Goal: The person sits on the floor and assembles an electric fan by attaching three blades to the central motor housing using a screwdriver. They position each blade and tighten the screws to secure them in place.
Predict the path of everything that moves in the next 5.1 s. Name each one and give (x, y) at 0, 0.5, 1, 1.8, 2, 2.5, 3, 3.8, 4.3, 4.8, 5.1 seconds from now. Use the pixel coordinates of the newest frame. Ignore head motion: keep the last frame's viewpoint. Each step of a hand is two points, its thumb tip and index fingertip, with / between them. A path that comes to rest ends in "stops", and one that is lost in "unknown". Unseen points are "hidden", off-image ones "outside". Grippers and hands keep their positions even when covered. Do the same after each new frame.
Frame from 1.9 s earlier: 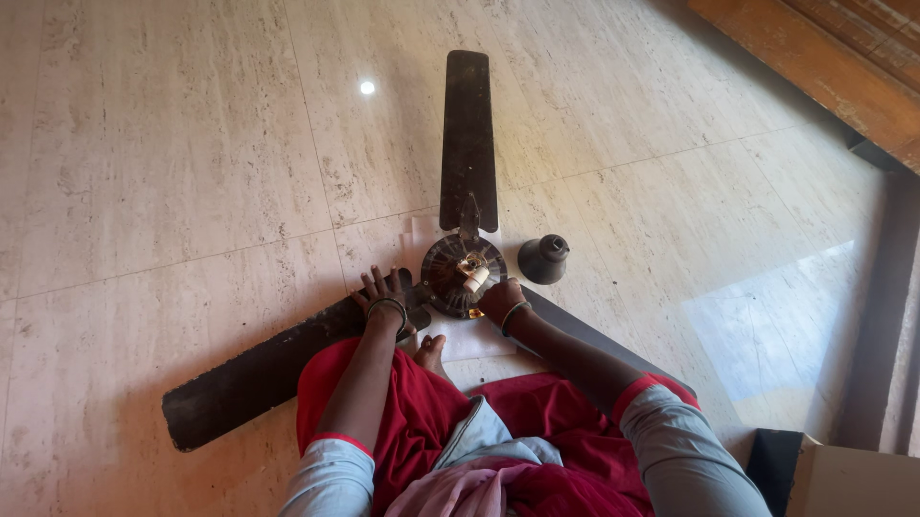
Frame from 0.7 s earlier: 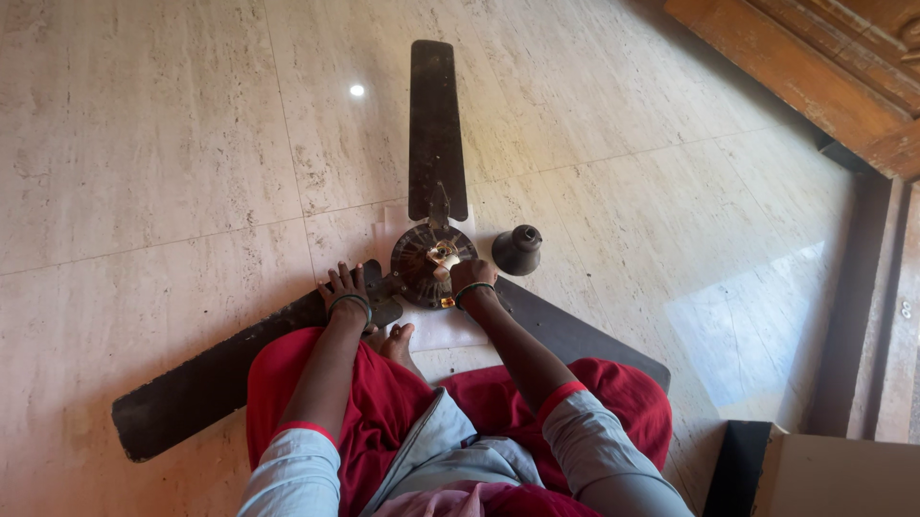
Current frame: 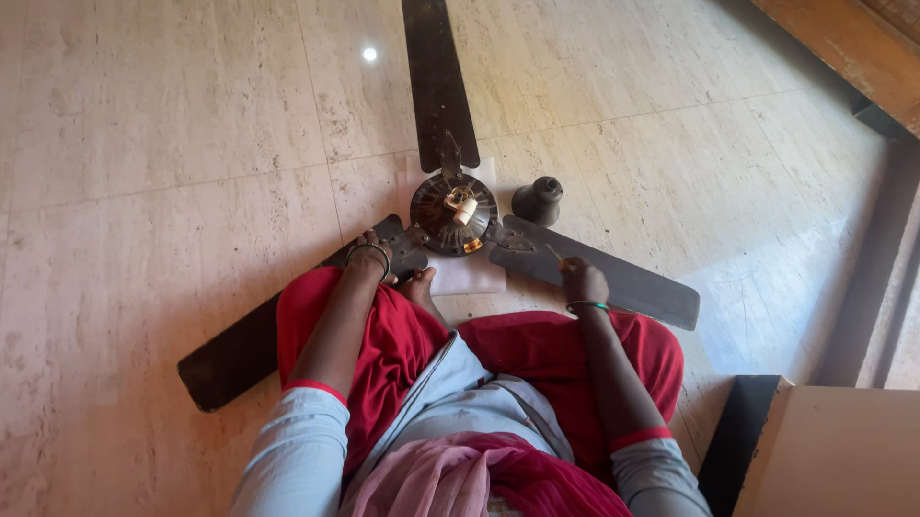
yellow-handled screwdriver: (565, 263) (539, 278) (502, 300) (504, 301) (497, 307) (487, 306) (588, 254) (569, 199) (561, 203) (574, 196) (566, 207)
dark bell-shaped fan canopy: (536, 201) (536, 201) (536, 201) (536, 201) (536, 201) (536, 201) (536, 201) (546, 204) (542, 214) (554, 217) (552, 221)
left hand: (395, 284)/(382, 238) (424, 290)/(410, 279) (452, 348)/(448, 344) (464, 337)/(461, 337) (462, 341)/(456, 337) (462, 339)/(461, 301) (355, 266)/(337, 251) (386, 284)/(377, 274) stops
right hand: (559, 262)/(565, 260) (543, 281)/(542, 272) (507, 307)/(503, 297) (501, 305)/(507, 297) (495, 307)/(505, 306) (484, 314)/(488, 304) (587, 256)/(589, 243) (561, 204)/(567, 189) (557, 206)/(563, 199) (568, 203)/(575, 199) (561, 213)/(573, 204)

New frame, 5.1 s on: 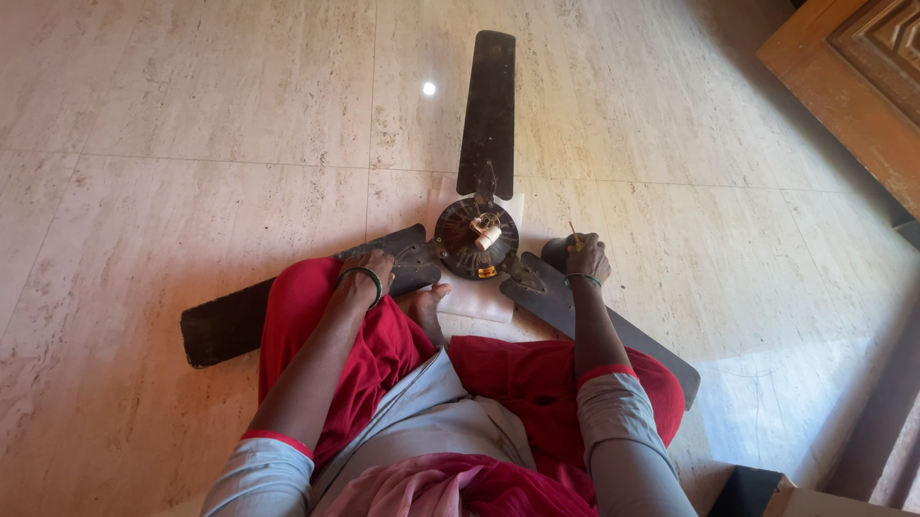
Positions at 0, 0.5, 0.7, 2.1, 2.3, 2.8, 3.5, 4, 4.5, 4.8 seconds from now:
yellow-handled screwdriver: (576, 241) (589, 216) (562, 209) (591, 300) (582, 296) (574, 300) (550, 276) (534, 265) stops
dark bell-shaped fan canopy: (562, 254) (563, 229) (532, 208) (494, 240) stops
left hand: (391, 275)/(386, 264) (392, 276)/(386, 265) (393, 277)/(387, 264) (261, 280)/(256, 248) (276, 337)/(280, 290) (282, 321)/(284, 285) (290, 334)/(281, 292) (385, 262)/(379, 231) (415, 296)/(413, 266) (418, 297)/(415, 275)
right hand: (571, 246)/(584, 239) (583, 221)/(589, 221) (556, 213)/(564, 214) (591, 305)/(594, 291) (583, 302)/(585, 288) (577, 307)/(575, 293) (557, 271)/(566, 261) (544, 265)/(548, 257) (540, 265)/(541, 252) (539, 266)/(539, 252)

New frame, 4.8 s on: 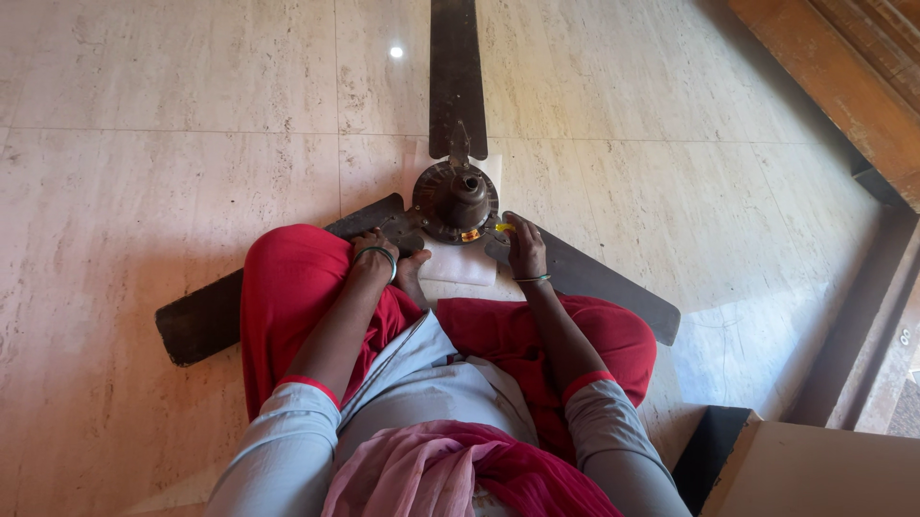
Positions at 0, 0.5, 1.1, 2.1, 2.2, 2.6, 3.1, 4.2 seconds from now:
left hand: (386, 268)/(382, 246) (387, 267)/(387, 244) (401, 228)/(359, 184) (397, 272)/(393, 245) (397, 273)/(392, 247) (396, 278)/(391, 236) (398, 275)/(392, 239) (390, 280)/(393, 242)

